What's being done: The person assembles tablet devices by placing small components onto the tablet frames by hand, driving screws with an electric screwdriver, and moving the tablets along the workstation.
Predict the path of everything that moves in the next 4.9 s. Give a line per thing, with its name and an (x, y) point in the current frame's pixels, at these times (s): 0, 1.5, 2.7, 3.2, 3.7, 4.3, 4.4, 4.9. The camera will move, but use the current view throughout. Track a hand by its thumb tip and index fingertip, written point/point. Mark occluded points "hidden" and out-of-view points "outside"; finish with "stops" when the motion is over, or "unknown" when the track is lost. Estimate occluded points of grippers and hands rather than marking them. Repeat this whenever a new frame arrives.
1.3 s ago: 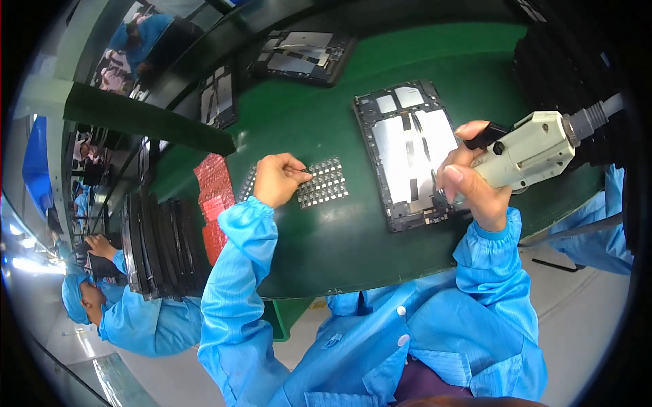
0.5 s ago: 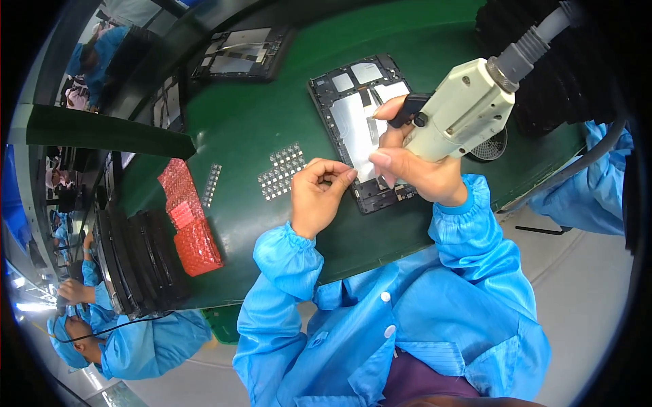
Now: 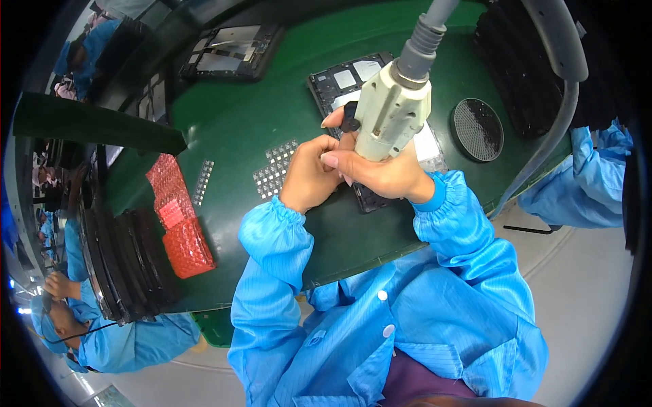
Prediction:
electric screwdriver: (392, 112) (540, 101) (505, 105) (403, 81) (391, 92) (483, 94) (469, 100) (446, 108)
open black tablet frame: (375, 132) (375, 132) (375, 132) (375, 132) (375, 132) (345, 59) (314, 31) (297, 9)
open black tablet frame: (230, 53) (230, 53) (230, 53) (230, 53) (230, 53) (230, 53) (230, 53) (167, 93)
left hand: (347, 165)/(348, 154) (388, 216)/(391, 203) (383, 207)/(389, 192) (397, 195)/(406, 176) (402, 199)/(410, 177) (371, 123)/(373, 107) (341, 80)/(339, 66) (186, 121)/(181, 114)
right hand: (330, 156)/(331, 116) (494, 96)/(500, 80) (470, 112)/(476, 92) (345, 124)/(347, 84) (332, 136)/(334, 104) (406, 108)/(415, 74) (400, 116)/(408, 82) (395, 121)/(400, 88)

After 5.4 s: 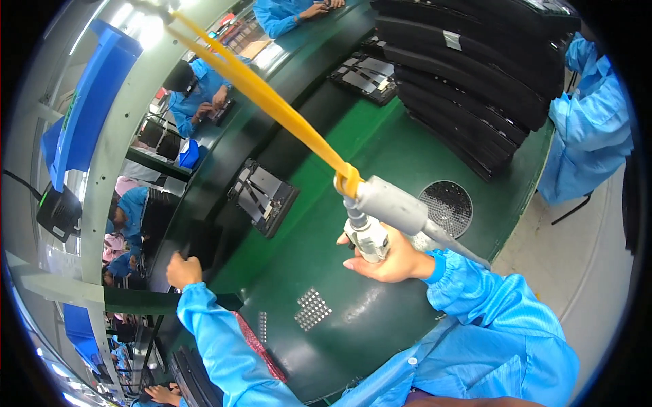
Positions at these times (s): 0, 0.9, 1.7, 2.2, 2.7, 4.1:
electric screwdriver: (367, 236) (465, 159) (450, 161) (463, 164) (399, 230) (389, 236)
open black tablet frame: (202, 247) (378, 268) (376, 257) (367, 249) stops
small metal component: hidden hidden hidden hidden (304, 299) (362, 285)
left hand: (188, 263)/(180, 255) (405, 328)/(393, 307) (397, 315)/(389, 299) (401, 308)/(391, 292) (305, 304)/(293, 293) (360, 286)/(356, 284)
right hand: (350, 265)/(340, 240) (427, 192)/(428, 165) (421, 191)/(422, 174) (421, 198)/(421, 172) (351, 272)/(342, 240) (348, 281)/(338, 252)

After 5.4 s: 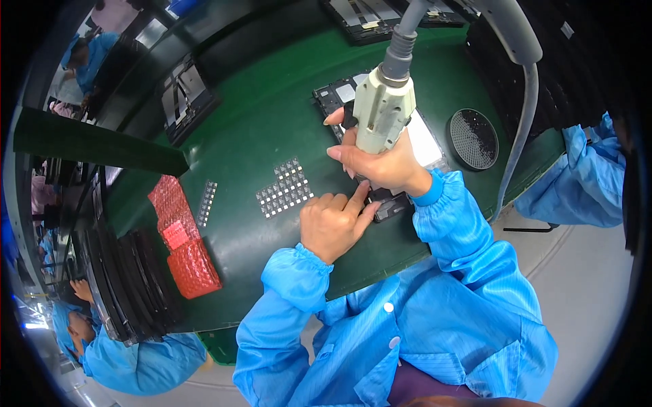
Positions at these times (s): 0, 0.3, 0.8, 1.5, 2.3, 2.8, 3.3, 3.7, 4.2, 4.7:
electric screwdriver: (384, 110) (370, 133) (522, 99) (516, 109) (535, 115) (414, 118) (417, 120) (424, 140) (374, 128) (425, 110)
left hand: (373, 205)/(363, 186) (374, 205)/(360, 200) (363, 205)/(361, 183) (358, 206)/(358, 182) (375, 223)/(376, 202) (383, 221)/(380, 202) (386, 221)/(383, 201) (388, 221)/(381, 206) (324, 166)/(307, 139) (334, 173)/(330, 170)
right hand: (335, 151)/(333, 117) (332, 166)/(330, 137) (474, 101)/(481, 82) (478, 113)/(484, 93) (484, 112)/(491, 92) (354, 162)/(351, 125) (354, 166)/(353, 135) (355, 179)/(347, 149) (337, 180)/(329, 148) (368, 153)/(366, 118)

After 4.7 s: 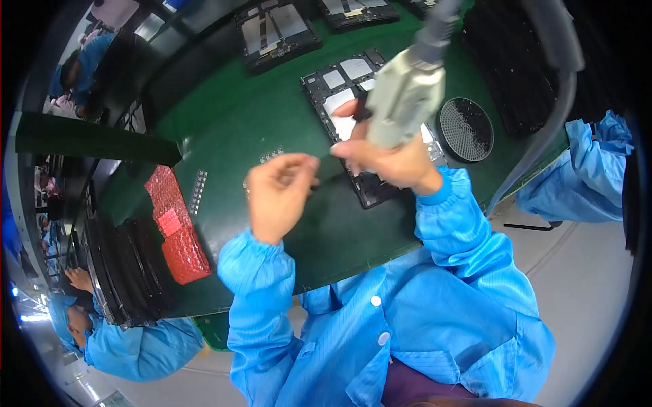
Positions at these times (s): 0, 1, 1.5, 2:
electric screwdriver: (405, 100) (437, 145) (498, 180) (485, 167)
left hand: (316, 164)/(313, 161) (345, 187)/(340, 185) (332, 210)/(325, 195) (377, 166)/(359, 152)
right hand: (344, 145)/(343, 109) (418, 187)/(391, 159) (464, 222)/(452, 188) (454, 200)/(441, 170)

